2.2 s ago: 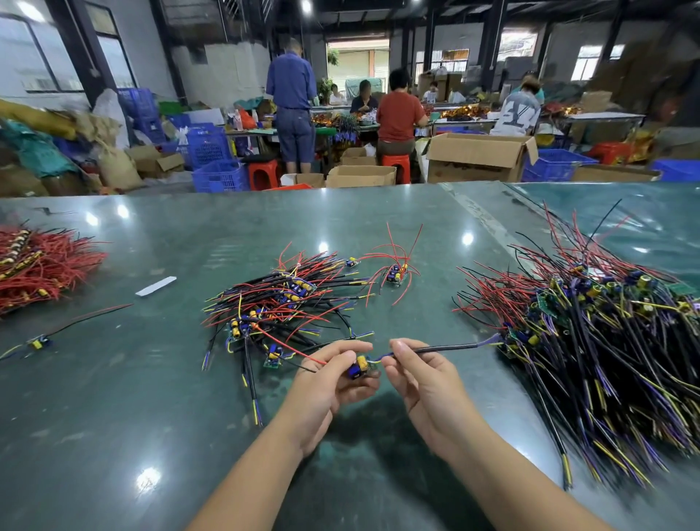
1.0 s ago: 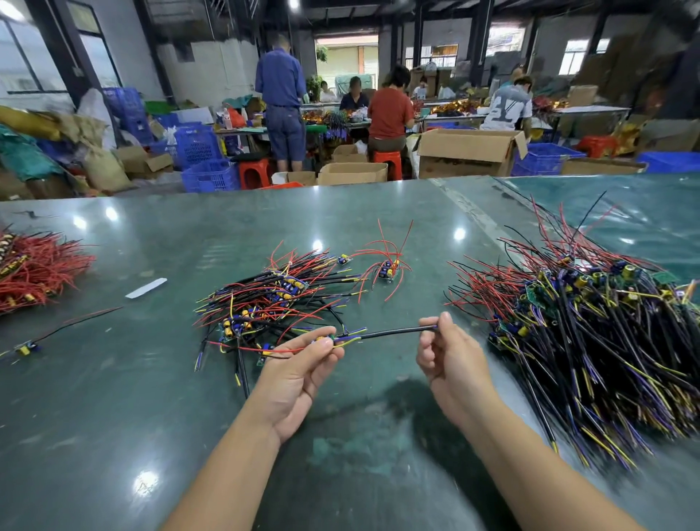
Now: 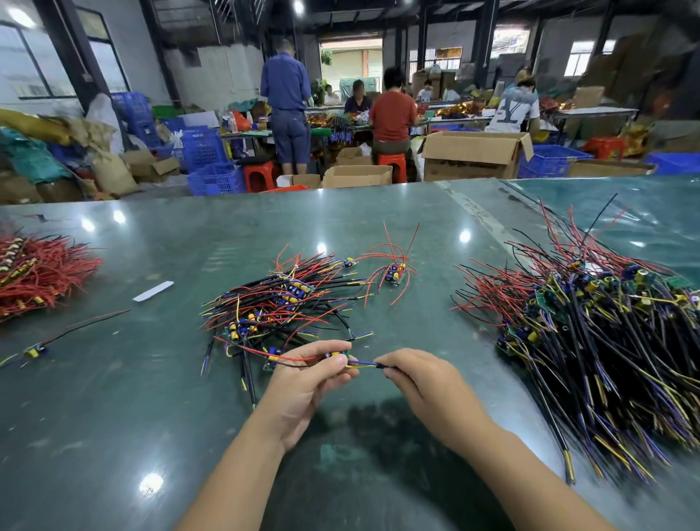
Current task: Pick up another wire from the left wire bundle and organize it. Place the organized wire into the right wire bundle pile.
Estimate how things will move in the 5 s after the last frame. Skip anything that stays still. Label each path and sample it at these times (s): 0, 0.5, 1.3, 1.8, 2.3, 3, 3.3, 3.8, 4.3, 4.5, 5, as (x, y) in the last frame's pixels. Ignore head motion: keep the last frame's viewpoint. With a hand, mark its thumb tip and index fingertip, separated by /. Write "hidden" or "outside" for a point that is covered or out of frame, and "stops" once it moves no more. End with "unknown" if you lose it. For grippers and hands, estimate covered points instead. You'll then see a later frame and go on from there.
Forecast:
wire assembly with small circuit board: (341, 359) (348, 365) (361, 354) (585, 285) hidden hidden hidden hidden hidden hidden hidden
wire assembly with small circuit board: hidden hidden hidden hidden (279, 353) (378, 369) (377, 366) (375, 380) (369, 364) (377, 361) (367, 379)
left hand: (345, 362)/(351, 350) (350, 368)/(358, 356) (346, 355)/(355, 330) (326, 341)/(332, 320) (294, 357)/(294, 347) (378, 371)/(394, 349) (359, 358)/(364, 364) (369, 366)/(372, 362) (353, 349)/(362, 352) (356, 351)/(364, 350) (359, 353)/(349, 398)
right hand: (384, 370)/(376, 365) (371, 371)/(368, 377) (377, 354)/(381, 373) (573, 285)/(581, 281) (392, 382)/(377, 377) (387, 355)/(375, 358) (383, 364)/(372, 364) (387, 350)/(372, 363) (371, 369)/(400, 378) (382, 363)/(388, 351) (371, 382)/(374, 375)

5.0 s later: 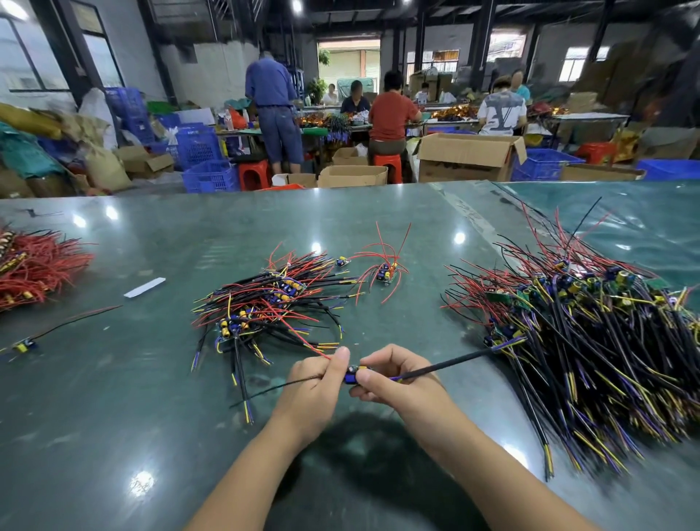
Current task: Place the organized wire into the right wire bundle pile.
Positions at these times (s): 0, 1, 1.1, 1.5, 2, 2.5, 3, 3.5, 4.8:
wire assembly with small circuit board: (354, 374) (352, 391) (349, 393) (360, 370) (381, 365) (346, 372) (354, 359) (356, 369) (335, 360)
left hand: (347, 349)/(337, 393) (356, 356)/(353, 403) (348, 356)/(340, 398) (290, 321)/(299, 371) (271, 325)/(288, 373) (323, 339)/(349, 376) (352, 355)/(367, 352) (359, 366)/(371, 358) (363, 370)/(357, 350)
right hand: (358, 378)/(361, 371) (352, 394)/(356, 388) (350, 395)/(353, 389) (363, 373)/(369, 367) (383, 369)/(386, 363) (362, 373)/(368, 347) (383, 357)/(385, 353) (389, 348)/(390, 349) (370, 366)/(378, 361)

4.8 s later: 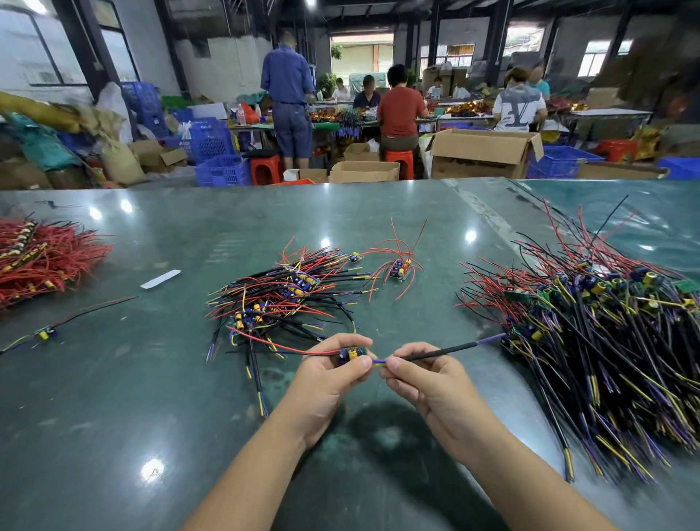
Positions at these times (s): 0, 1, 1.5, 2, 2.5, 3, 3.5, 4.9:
wire assembly with small circuit board: (352, 356) (360, 361) (357, 352) (355, 351) (369, 358) (370, 354) (445, 258) hidden
left hand: (380, 367)/(375, 346) (376, 368)/(376, 352) (368, 358)/(369, 346) (367, 351)/(368, 342) (362, 341)/(376, 346) (270, 313)/(315, 324) (293, 308)/(322, 307) (328, 329)/(328, 313)
right hand: (387, 363)/(395, 358) (396, 364)/(395, 360) (439, 324)/(427, 322) (485, 319)/(472, 314) (387, 359)/(402, 379) (397, 352)/(399, 367) (479, 276)/(462, 286) (367, 364)/(356, 370)

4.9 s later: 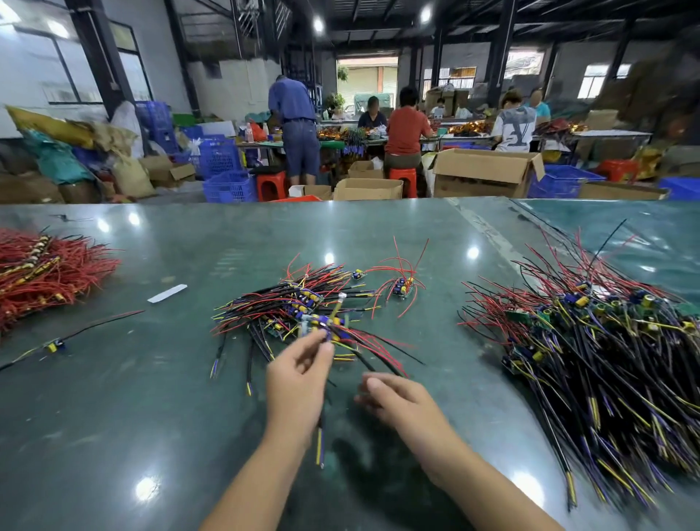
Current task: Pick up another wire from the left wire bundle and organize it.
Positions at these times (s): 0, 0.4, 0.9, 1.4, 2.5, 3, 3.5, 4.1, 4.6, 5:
wire assembly with small circuit board: (311, 325) (382, 345) (359, 348) (364, 365) (347, 387) (350, 390) (249, 332) (243, 346) stops
wire assembly with small circuit board: (323, 323) (393, 340) (374, 342) (380, 362) (364, 384) (368, 386) (429, 337) (384, 382) (369, 376) (318, 342)
wire assembly with small circuit board: (334, 323) (405, 337) (386, 338) (395, 360) (382, 383) (385, 383) (436, 334) (392, 386) (387, 384) (406, 363)
wire assembly with small circuit board: (320, 334) (388, 356) (373, 356) (379, 373) (363, 399) (369, 401) (424, 348) (385, 395) (385, 392) (401, 370)
left hand: (330, 346)/(331, 331) (369, 360)/(361, 363) (362, 361)/(372, 356) (369, 376)/(375, 370) (360, 395)/(367, 382) (362, 395)/(367, 383) (255, 327)/(242, 314) (376, 383)/(386, 381) (369, 373)/(384, 378) (315, 344)/(309, 324)
right hand: (368, 382)/(357, 388) (404, 355)/(396, 345) (399, 373)/(381, 348) (390, 373)/(382, 362) (378, 401)/(366, 397) (376, 403)/(359, 391) (427, 346)/(416, 331) (377, 398)/(371, 373) (381, 393)/(374, 385) (395, 358)/(407, 379)

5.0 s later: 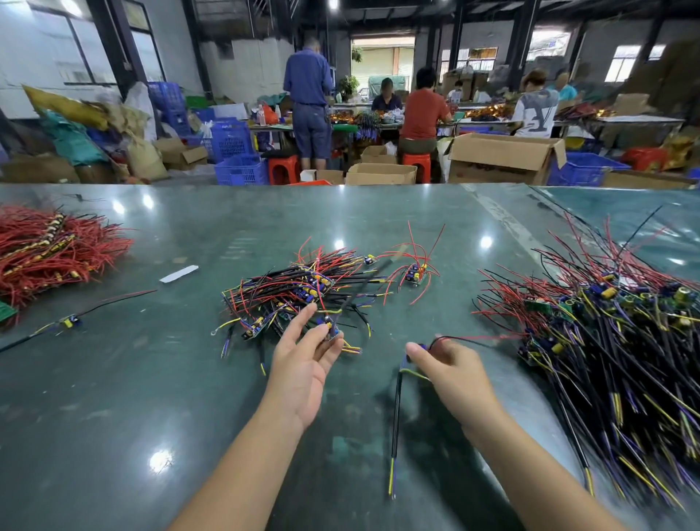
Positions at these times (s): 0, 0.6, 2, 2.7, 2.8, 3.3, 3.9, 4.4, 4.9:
wire assembly with small circuit board: (419, 350) (390, 371) (382, 361) (371, 400) (375, 402) (393, 363) (379, 362) (378, 360) (351, 347)
left hand: (326, 328)/(320, 307) (384, 354)/(386, 356) (369, 344)/(369, 352) (295, 310)/(299, 355) (288, 308)/(299, 352) (387, 362)/(401, 365) (377, 350)/(385, 348) (394, 362)/(391, 353) (368, 350)/(365, 337)
right hand: (407, 344)/(419, 366) (398, 353)/(392, 371) (388, 373)/(381, 358) (377, 414)/(369, 396) (385, 410)/(370, 397) (395, 375)/(385, 349) (408, 363)/(407, 365) (409, 355)/(414, 356) (440, 329)/(428, 334)

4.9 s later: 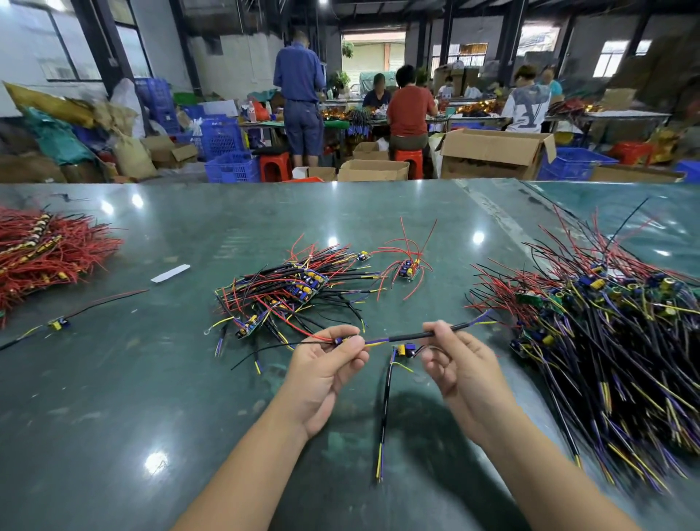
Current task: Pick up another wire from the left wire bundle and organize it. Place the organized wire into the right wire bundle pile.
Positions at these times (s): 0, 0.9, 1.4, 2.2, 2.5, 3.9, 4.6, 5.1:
wire assembly with small circuit board: (405, 350) (405, 350) (405, 350) (405, 350) (405, 350) (368, 357) (365, 383) (375, 372)
left hand: (363, 346)/(359, 333) (361, 344)/(358, 330) (363, 347)/(355, 321) (351, 352)/(362, 339) (360, 364)/(376, 359) (359, 336)/(369, 340) (305, 318)/(312, 318) (381, 353)/(383, 337)
right hand: (433, 324)/(422, 328) (489, 318)/(490, 348) (394, 363)/(386, 354) (490, 318)/(485, 311) (438, 371)/(427, 351) (381, 355)/(422, 344) (359, 397)/(378, 359) (369, 382)/(385, 354)

